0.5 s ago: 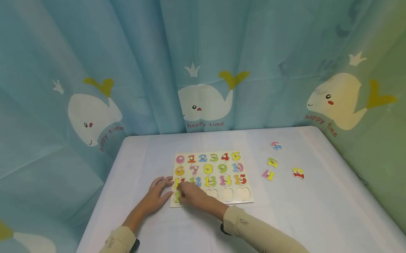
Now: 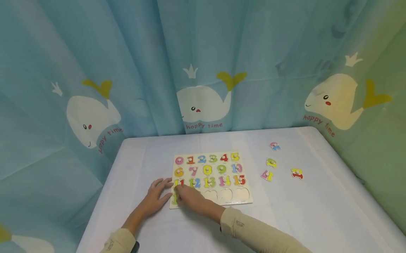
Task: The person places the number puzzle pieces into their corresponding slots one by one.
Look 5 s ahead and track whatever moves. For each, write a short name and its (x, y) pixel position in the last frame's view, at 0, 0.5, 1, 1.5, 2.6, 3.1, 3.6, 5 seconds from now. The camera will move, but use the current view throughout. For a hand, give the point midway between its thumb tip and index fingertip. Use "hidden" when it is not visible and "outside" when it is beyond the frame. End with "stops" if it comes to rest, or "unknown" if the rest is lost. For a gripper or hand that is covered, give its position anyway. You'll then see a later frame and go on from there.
yellow and pink number 17 puzzle piece: (267, 176) (267, 176) (267, 176) (267, 176) (253, 176) (214, 191) (194, 197) (194, 198)
right hand: (176, 195) (190, 187) (235, 169) (276, 162) (251, 172) (212, 186) (194, 192) (226, 178)

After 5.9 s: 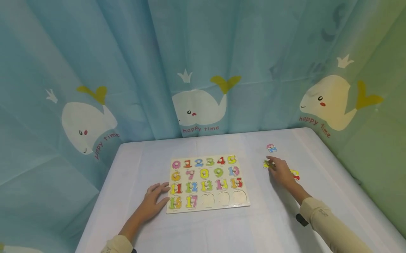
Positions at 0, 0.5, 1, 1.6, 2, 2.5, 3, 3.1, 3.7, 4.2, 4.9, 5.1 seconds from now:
red and yellow number 18 puzzle piece: (295, 175) (294, 174) (292, 173) (241, 185) (219, 199) (212, 199) (207, 199) stops
yellow and green number 19 puzzle piece: (267, 164) (267, 164) (267, 164) (267, 164) (267, 164) (267, 164) (267, 164) (267, 164) (267, 164) (267, 164) (258, 171) (248, 178)
right hand: (269, 163) (273, 162) (292, 172) (240, 183) (216, 197) (209, 196) (204, 198) (204, 198) (223, 180) (269, 160) (258, 168) (247, 176)

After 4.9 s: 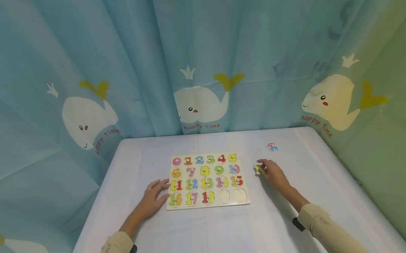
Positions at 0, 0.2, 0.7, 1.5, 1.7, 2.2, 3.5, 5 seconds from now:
yellow and green number 19 puzzle piece: (258, 169) (248, 177) (228, 195) (224, 197) stops
blue and pink number 20 puzzle piece: (273, 147) (273, 147) (273, 147) (273, 147) (273, 147) (272, 148) (272, 154) (238, 196)
right hand: (259, 167) (247, 174) (225, 194) (241, 168) (266, 153) (276, 145) (274, 151) (238, 193)

